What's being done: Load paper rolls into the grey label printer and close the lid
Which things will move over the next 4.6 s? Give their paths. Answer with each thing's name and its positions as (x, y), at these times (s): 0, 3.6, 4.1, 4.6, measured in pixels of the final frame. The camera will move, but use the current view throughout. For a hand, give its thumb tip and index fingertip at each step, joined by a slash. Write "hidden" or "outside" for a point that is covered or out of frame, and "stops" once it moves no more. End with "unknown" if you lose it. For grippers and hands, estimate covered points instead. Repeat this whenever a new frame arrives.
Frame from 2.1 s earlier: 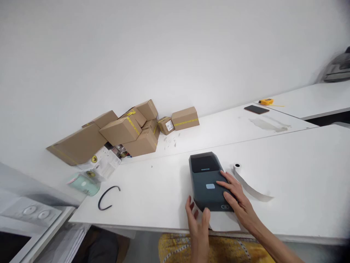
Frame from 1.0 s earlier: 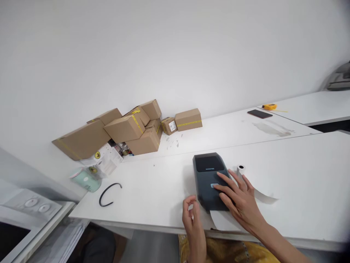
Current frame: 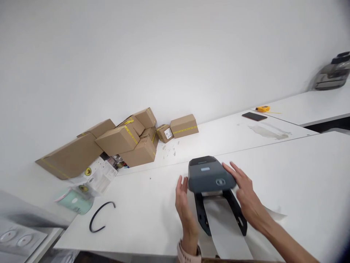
grey label printer: (213, 191) (208, 184) stops
left hand: (180, 191)/(179, 178) (196, 177)/(186, 170) (198, 178)/(191, 171) (199, 179)/(195, 170)

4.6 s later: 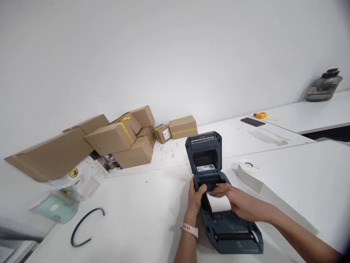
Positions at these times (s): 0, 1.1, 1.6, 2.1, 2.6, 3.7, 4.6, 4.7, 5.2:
grey label printer: (217, 194) (218, 197) (224, 197) (225, 204) (225, 209) (224, 209) (223, 207) (222, 207) (225, 204)
small white paper roll: (218, 201) (233, 223) (229, 209) hidden hidden hidden hidden hidden (233, 203)
left hand: (205, 184)/(199, 175) (200, 182)/(184, 171) (212, 131)/(207, 135) (238, 244)/(242, 228) outside/(233, 238) unknown
right hand: (228, 205)/(212, 202) outside/(230, 256) outside/(231, 254) outside/(243, 262) outside/(273, 258) (264, 254)/(244, 223) (242, 229)/(228, 216) (242, 226)/(228, 217) (263, 213)/(249, 183)

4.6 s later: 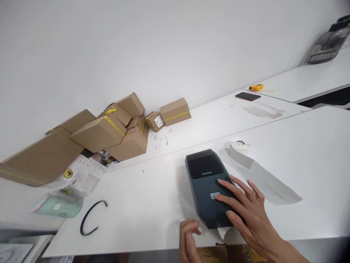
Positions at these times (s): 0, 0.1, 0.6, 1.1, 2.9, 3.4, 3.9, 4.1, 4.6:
grey label printer: (212, 188) (210, 189) (213, 187) (210, 178) (208, 176) (208, 176) (208, 175) (209, 180) (204, 173)
small white paper roll: hidden hidden (210, 193) (210, 193) (265, 164) (249, 164) stops
large white paper roll: (239, 148) (239, 148) (239, 148) (239, 148) (239, 148) (239, 148) (237, 144) (211, 173) (207, 179)
left hand: (186, 233)/(197, 230) (189, 226)/(192, 214) (177, 193)/(175, 180) (196, 170)/(188, 162) (190, 170)/(185, 161) (190, 170)/(187, 161) (191, 171)/(186, 162) (191, 170)/(188, 164) (190, 171)/(188, 165)
right hand: (227, 209)/(214, 198) (227, 206)/(215, 198) (246, 193)/(234, 165) (200, 123)/(197, 113) (268, 161)/(258, 157) (249, 149)/(240, 137) (229, 149)/(217, 141) (219, 183)/(202, 169) (208, 193)/(197, 176)

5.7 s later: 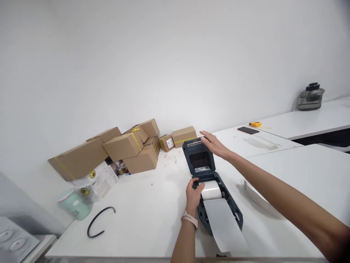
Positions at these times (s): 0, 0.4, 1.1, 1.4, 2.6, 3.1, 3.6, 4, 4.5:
grey label printer: (208, 186) (211, 187) (213, 197) (213, 197) (213, 193) (213, 194) (212, 194) (215, 197) (212, 185)
left hand: (203, 183)/(200, 179) (213, 197)/(191, 182) (194, 203)/(187, 192) (199, 202)/(194, 195) unknown
right hand: (201, 137)/(199, 132) (207, 146)/(200, 143) (239, 215)/(225, 203) (241, 223)/(226, 209) (243, 220)/(228, 210) (231, 215)/(219, 202) (225, 213)/(216, 198) (243, 212)/(234, 194) (230, 184)/(221, 167)

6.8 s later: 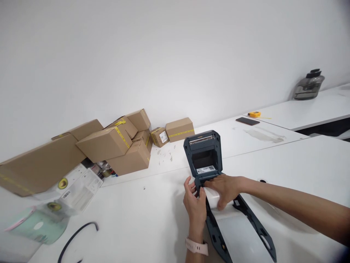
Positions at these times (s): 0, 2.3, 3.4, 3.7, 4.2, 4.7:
grey label printer: (217, 196) (219, 196) (218, 194) (218, 191) (227, 200) (234, 207)
small white paper roll: (262, 182) (250, 216) (231, 211) (228, 210) stops
left hand: (201, 188)/(191, 177) (202, 188)/(202, 186) (225, 219)/(224, 197) (239, 235)/(244, 233) (244, 258)/(252, 257) outside

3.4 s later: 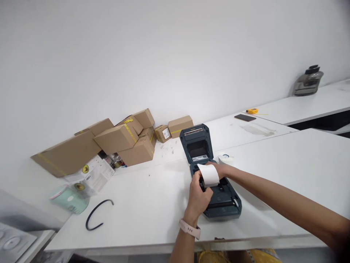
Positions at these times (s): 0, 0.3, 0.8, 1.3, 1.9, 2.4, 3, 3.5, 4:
grey label printer: (208, 175) (208, 173) (208, 172) (210, 175) (212, 183) (213, 182) (213, 182) (211, 182) (210, 172)
left hand: (207, 187)/(208, 172) (216, 197)/(220, 195) (220, 213)/(224, 211) (217, 216)/(223, 219) (217, 219)/(211, 205) (216, 226)/(210, 220) unknown

